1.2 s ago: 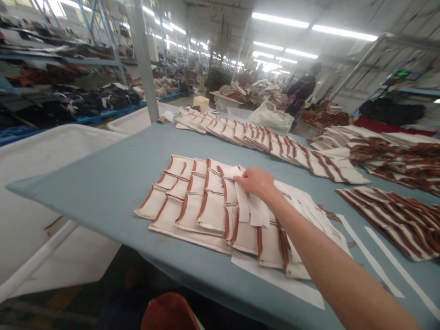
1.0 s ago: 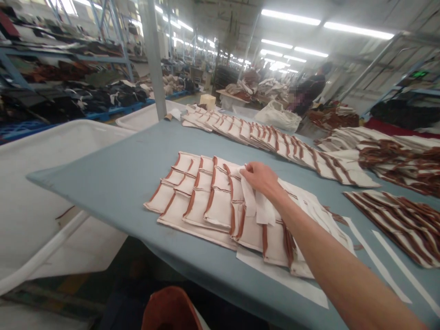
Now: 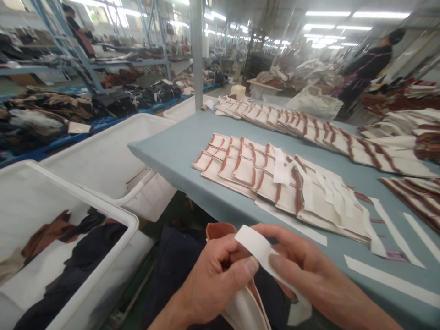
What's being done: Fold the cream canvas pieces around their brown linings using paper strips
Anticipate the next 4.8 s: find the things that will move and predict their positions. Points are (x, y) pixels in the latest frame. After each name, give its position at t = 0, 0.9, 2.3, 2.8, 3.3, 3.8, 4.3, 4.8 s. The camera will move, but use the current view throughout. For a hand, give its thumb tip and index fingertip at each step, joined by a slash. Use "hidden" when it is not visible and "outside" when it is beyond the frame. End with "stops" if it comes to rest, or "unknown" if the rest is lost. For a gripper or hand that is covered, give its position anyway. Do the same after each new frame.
cream canvas pouch with brown lining: (237, 289) outside (249, 305) (245, 303) (242, 306) (237, 306) (244, 320) (226, 309)
white paper strip: (265, 252) (279, 289) (259, 266) (255, 261) (240, 243) (235, 243) (248, 263) (262, 300)
left hand: (261, 260)/(258, 272) (254, 265)/(239, 276) (251, 263)/(241, 279) (239, 249)/(237, 268) (234, 246)/(240, 256) (234, 245)/(237, 260) (240, 296)/(228, 285) (230, 286)/(223, 301)
right hand: (258, 250)/(243, 235) (286, 293)/(256, 283) (255, 254)/(251, 257) (248, 261)/(246, 253) (245, 245)/(248, 242) (242, 246)/(238, 252) (245, 244)/(243, 251) (255, 274)/(253, 288)

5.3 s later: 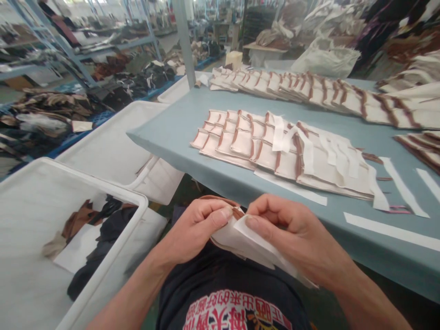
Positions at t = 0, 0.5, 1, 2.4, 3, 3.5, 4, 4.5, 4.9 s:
cream canvas pouch with brown lining: (237, 238) (237, 242) (237, 238) (223, 230) (220, 246) (218, 235) (212, 232) (210, 228) (219, 239)
white paper strip: (265, 246) (257, 237) (255, 239) (238, 244) (239, 256) (234, 262) (223, 263) (233, 269) (236, 296)
left hand: (235, 209)/(235, 237) (231, 208)/(233, 232) (232, 209)/(234, 230) (221, 221)/(228, 232) (227, 226)/(228, 234) (219, 220)/(220, 232) (216, 220)/(209, 229) (220, 210)/(221, 220) (245, 227)/(227, 245)
right hand: (240, 216)/(249, 228) (241, 212)/(245, 221) (237, 212)/(244, 222) (231, 218)/(236, 227) (227, 225)/(233, 235) (218, 227)/(224, 230) (217, 258)/(225, 261) unknown

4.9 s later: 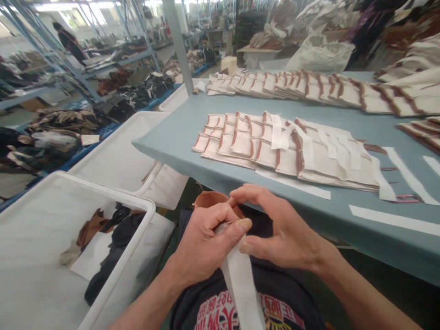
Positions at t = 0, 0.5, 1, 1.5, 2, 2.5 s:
cream canvas pouch with brown lining: (223, 234) (225, 230) (224, 229) (235, 229) (244, 231) (242, 240)
white paper strip: (242, 284) (232, 282) (233, 280) (238, 272) (262, 280) (258, 287)
left hand: (247, 221)/(232, 239) (213, 202)/(231, 230) (219, 228)/(222, 234) (229, 230)/(241, 230) (241, 226)/(239, 250) (241, 241)/(225, 254)
right hand: (235, 241)/(232, 206) (223, 237)/(244, 230) (228, 235)/(247, 240) (242, 210)/(252, 238) (257, 234)/(264, 247) (252, 234)/(256, 244)

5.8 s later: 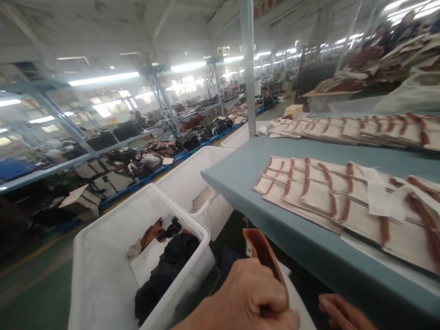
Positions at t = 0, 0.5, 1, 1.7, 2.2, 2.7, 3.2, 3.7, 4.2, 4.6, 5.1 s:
cream canvas pouch with brown lining: (275, 275) (191, 181) hidden hidden hidden hidden hidden hidden hidden hidden hidden
cream canvas pouch with brown lining: (264, 184) (264, 184) (264, 184) (267, 167) (287, 200) (335, 276) outside outside outside outside outside
left hand: (292, 314)/(258, 314) (180, 158)/(178, 166) (252, 177)/(247, 175) (261, 161)/(258, 164) unknown

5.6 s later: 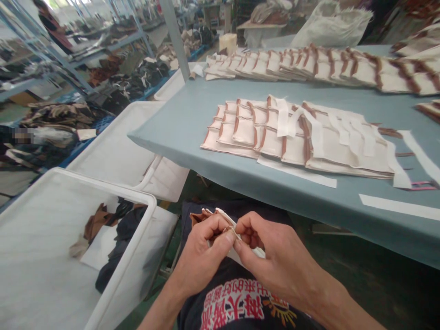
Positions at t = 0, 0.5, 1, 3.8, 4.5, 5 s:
cream canvas pouch with brown lining: (232, 241) (226, 245) (225, 236) hidden (230, 205) (262, 244)
white paper strip: (296, 172) (296, 172) (296, 172) (291, 173) (287, 174) (267, 199)
left hand: (231, 232)/(227, 248) (226, 229)/(225, 250) (219, 218)/(223, 236) unknown
right hand: (234, 238)/(237, 242) (225, 237)/(236, 247) (226, 229)/(232, 242) (262, 168)/(265, 160) (276, 166)/(272, 174) (273, 191)/(263, 203)

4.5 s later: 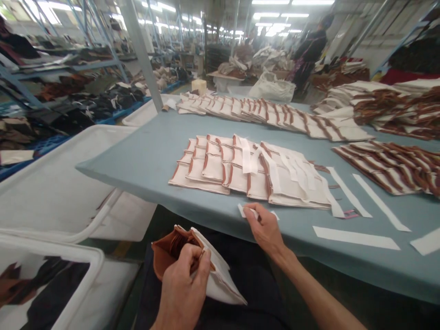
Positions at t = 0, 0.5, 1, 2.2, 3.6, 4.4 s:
cream canvas pouch with brown lining: (199, 264) outside outside (202, 319) (193, 320) (192, 312)
white paper strip: (256, 213) (237, 261) (234, 290) (207, 281) (229, 315) (220, 296)
left hand: (207, 251)/(206, 261) (241, 290)/(235, 267) (210, 288)/(209, 327) (180, 283)/(213, 293) (188, 285)/(196, 316) (190, 273)/(181, 318)
right hand: (245, 208)/(243, 215) (240, 256)/(233, 265) (241, 279)/(237, 283) (208, 289)/(201, 280) (217, 304)/(216, 326) (208, 278)/(208, 296)

